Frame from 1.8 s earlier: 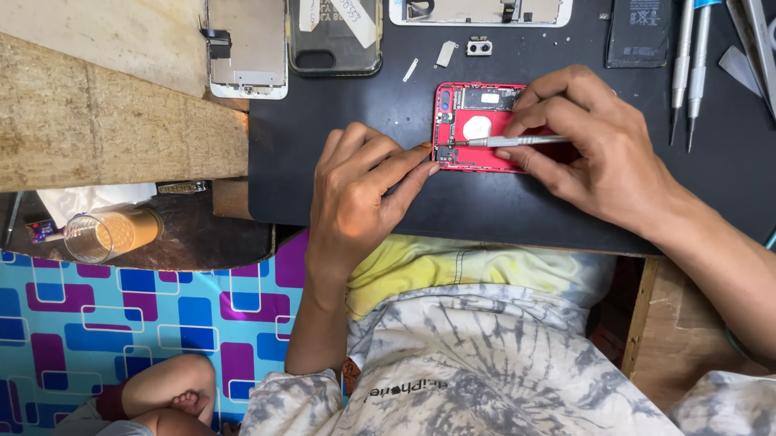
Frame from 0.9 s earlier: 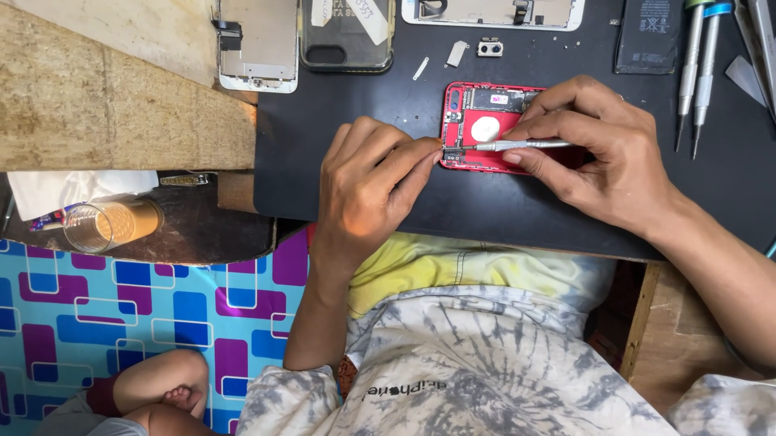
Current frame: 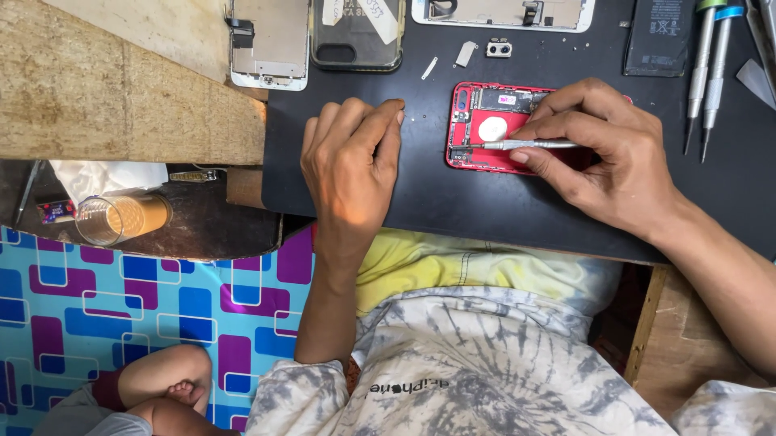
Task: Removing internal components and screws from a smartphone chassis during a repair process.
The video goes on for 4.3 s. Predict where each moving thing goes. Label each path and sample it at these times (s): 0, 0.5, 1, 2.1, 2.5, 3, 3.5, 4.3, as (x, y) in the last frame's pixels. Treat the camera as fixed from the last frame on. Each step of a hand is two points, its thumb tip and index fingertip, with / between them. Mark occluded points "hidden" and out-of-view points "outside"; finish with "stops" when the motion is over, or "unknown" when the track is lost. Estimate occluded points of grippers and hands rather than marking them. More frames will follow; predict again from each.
silver precision screwdriver with red cap: (530, 144) (542, 125) (536, 127) (482, 140) (478, 126) (428, 88) (436, 61) (551, 80)
tiny metal bracket: hidden hidden hidden hidden hidden (407, 123) (392, 101) (392, 101)
left hand: (398, 113)/(401, 105) (385, 123)/(408, 113) (383, 124)/(403, 106) (383, 121)/(383, 99) (388, 123)/(385, 101) (364, 116)/(363, 95) (352, 117)/(346, 92) (381, 119)/(390, 93)
right hand: (514, 152)/(519, 134) (543, 131)/(554, 123) (545, 129)/(544, 130) (463, 162)/(471, 152) (466, 153)/(484, 147) (426, 126)/(421, 120) (422, 85)/(424, 91) (520, 101)/(512, 98)

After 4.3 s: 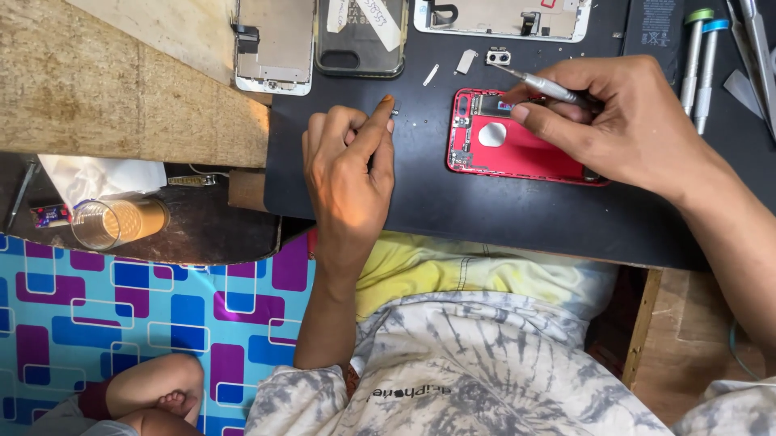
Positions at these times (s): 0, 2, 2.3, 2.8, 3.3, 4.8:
silver precision screwdriver with red cap: (548, 87) (510, 113) (495, 128) (488, 130) (481, 133) (490, 118)
right hand: (519, 107)/(511, 105) (481, 138)/(549, 51) (479, 150)/(517, 90) (476, 149)/(502, 98) (464, 151)/(490, 106) (470, 144)/(515, 81)

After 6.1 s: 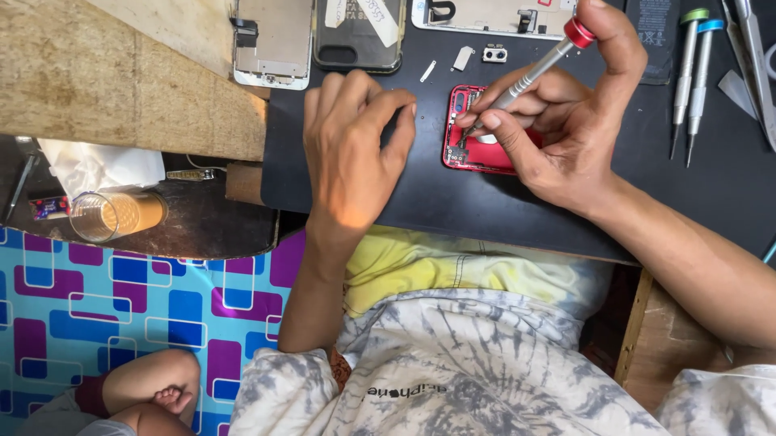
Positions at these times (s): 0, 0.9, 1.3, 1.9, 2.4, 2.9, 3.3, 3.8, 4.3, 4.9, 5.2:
silver precision screwdriver with red cap: (523, 82) (535, 79) (517, 74) (493, 120) (485, 130) (461, 156) (470, 144) (480, 133) (481, 133) (488, 122) (476, 140)
left hand: (410, 105)/(411, 104) (405, 111)/(416, 101) (436, 159)/(446, 142) (439, 162)/(442, 148) (440, 162)/(441, 149) (446, 165)/(438, 149) (443, 162)/(439, 148) (439, 161)/(440, 149) (441, 163)/(441, 147) stops
right hand: (485, 117)/(583, 21) (506, 101)/(599, 17) (487, 105)/(566, 9) (467, 151)/(528, 76) (465, 154)/(514, 93) (450, 175)/(475, 137) (455, 165)/(494, 113) (461, 157)/(503, 102) (466, 158)/(508, 95) (463, 152)/(518, 82) (466, 157)/(505, 104)

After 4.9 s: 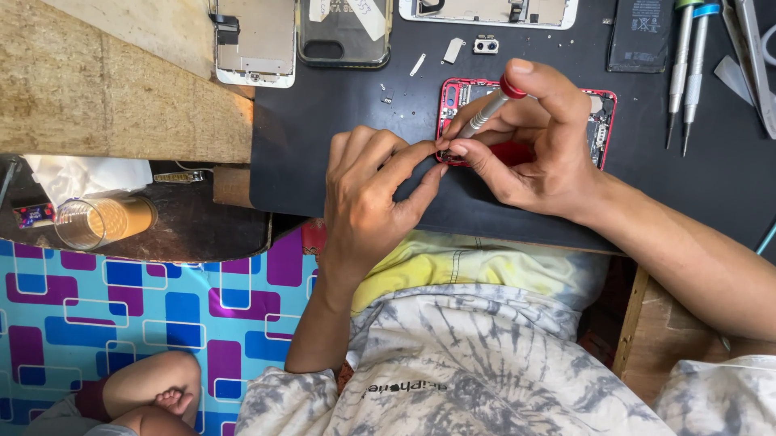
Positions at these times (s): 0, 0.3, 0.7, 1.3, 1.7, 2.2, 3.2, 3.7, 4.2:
silver precision screwdriver with red cap: (483, 116) (471, 135) (476, 128) (491, 103) (500, 100) (501, 103) (497, 106) (505, 100) (506, 100)
left hand: (441, 158)/(437, 148) (441, 157)/(437, 147) (441, 158)/(436, 148) (442, 158)/(436, 149) (420, 140)/(424, 142) (398, 96)/(406, 86) (380, 104)/(403, 89) (358, 94)/(375, 69) (371, 100)/(393, 78)
right hand: (458, 147)/(514, 73) (461, 152)/(501, 97) (452, 154)/(505, 88) (460, 142)/(533, 48) (467, 135)/(559, 40) (467, 138)/(558, 48) (464, 144)/(546, 52) (474, 132)/(566, 44) (471, 133)/(564, 41)

